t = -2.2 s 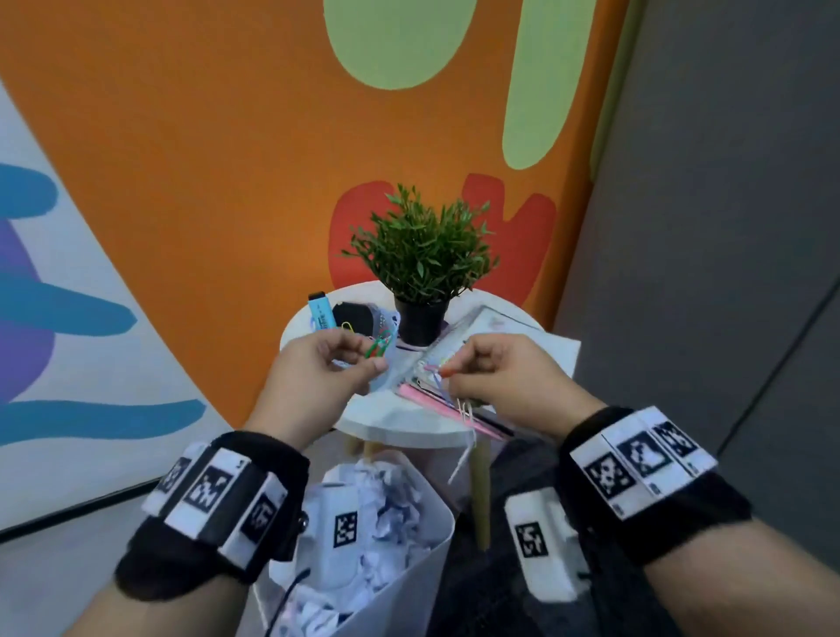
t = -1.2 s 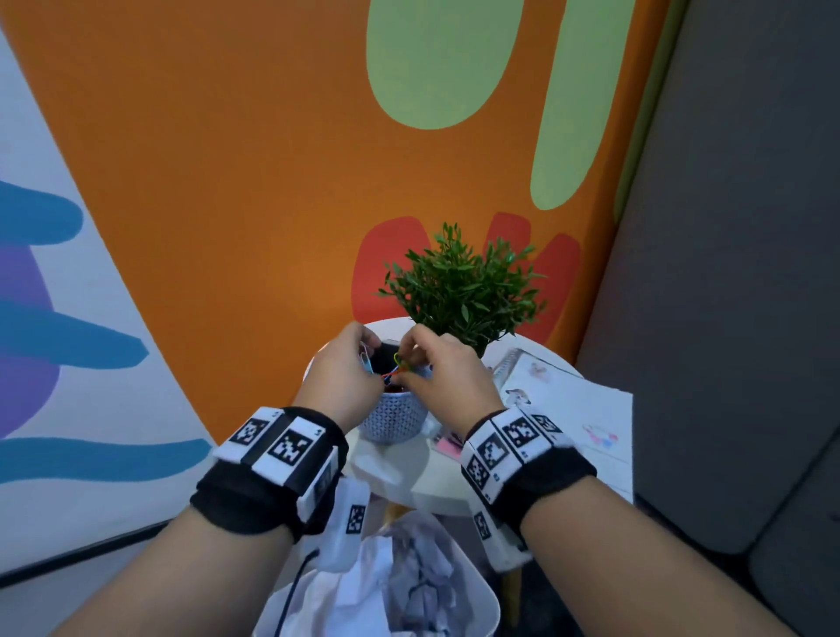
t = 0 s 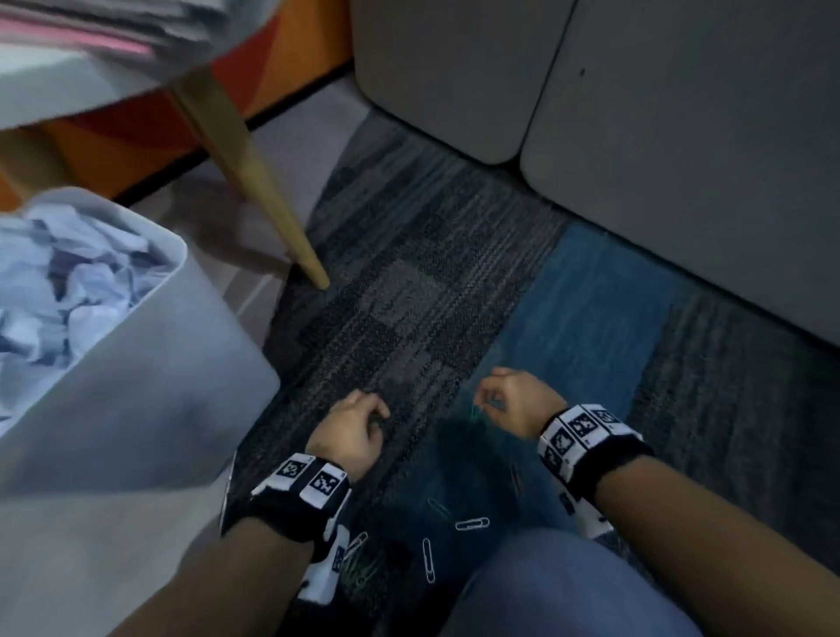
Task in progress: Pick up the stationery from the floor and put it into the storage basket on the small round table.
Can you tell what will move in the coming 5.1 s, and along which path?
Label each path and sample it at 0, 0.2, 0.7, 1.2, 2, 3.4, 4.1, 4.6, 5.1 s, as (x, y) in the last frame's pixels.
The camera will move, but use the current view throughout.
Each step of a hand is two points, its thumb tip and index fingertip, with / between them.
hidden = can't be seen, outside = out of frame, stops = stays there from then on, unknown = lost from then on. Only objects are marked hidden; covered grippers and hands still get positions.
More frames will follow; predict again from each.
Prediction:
bunch of green, white and red paper clips: (470, 523) (470, 523) (470, 523) (470, 523) (470, 523) (470, 523) (306, 581) (345, 547) (368, 541)
left hand: (376, 421)/(388, 416) (396, 442)/(408, 436) (460, 583)/(470, 525) (398, 564)/(416, 539) (417, 577)/(414, 587) (301, 594)/(311, 537) (259, 607)/(283, 583) (329, 585)/(323, 552) (315, 574)/(320, 560)
right hand: (480, 403)/(476, 405) (486, 428)/(474, 414) (482, 483)/(486, 441) (463, 543)/(475, 556) (462, 481)/(456, 489) (361, 552)/(374, 515) (342, 576)/(322, 549) (364, 542)/(354, 534) (386, 545)/(382, 530)

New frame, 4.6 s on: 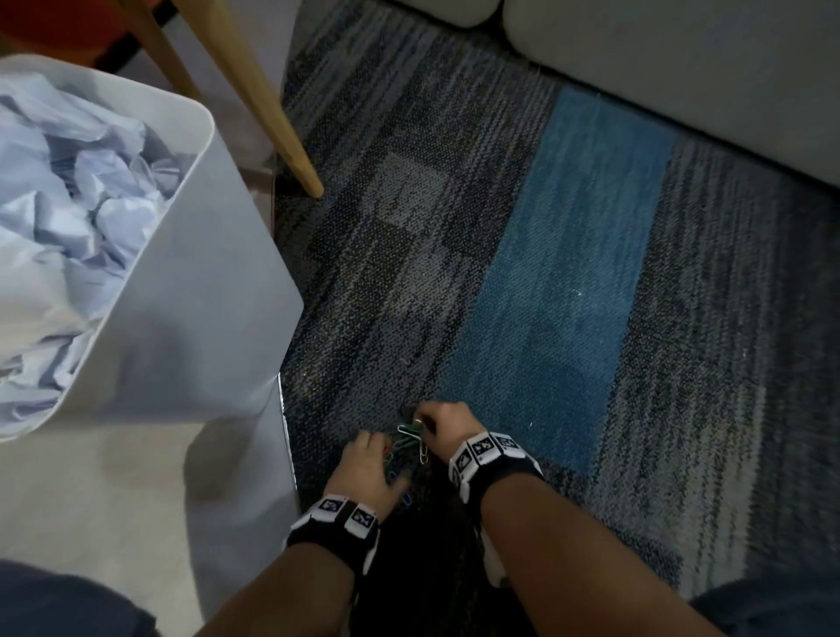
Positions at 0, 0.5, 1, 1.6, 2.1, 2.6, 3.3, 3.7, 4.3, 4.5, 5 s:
bunch of green, white and red paper clips: (412, 432) (430, 424) (446, 411) (452, 393) (455, 352) (491, 193) hidden hidden hidden hidden hidden
bunch of white and blue paper clips: (398, 452) (398, 452) (428, 440) (429, 441) (409, 352) (414, 166) hidden hidden hidden hidden hidden
left hand: (405, 465)/(390, 442) (388, 461)/(388, 450) (423, 446)/(410, 419) (406, 443)/(414, 423) (401, 349)/(394, 348) (391, 227)/(387, 214) unknown
right hand: (427, 425)/(415, 421) (448, 423)/(439, 413) (465, 415)/(454, 408) (471, 392)/(460, 386) (474, 354)/(463, 346) (516, 206)/(504, 191) unknown

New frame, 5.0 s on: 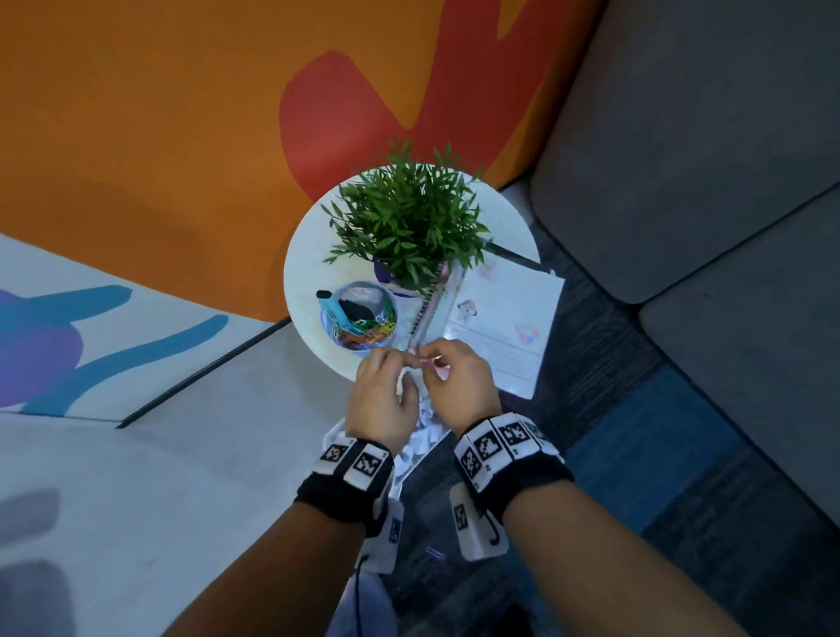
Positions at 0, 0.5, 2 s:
single blue paper clip: (434, 554) (434, 554) (465, 511)
left hand: (406, 378)/(416, 368) (481, 516)/(476, 522) (467, 519)/(469, 498)
right hand: (426, 362)/(417, 355) (514, 513)/(509, 512) (502, 531)/(496, 528)

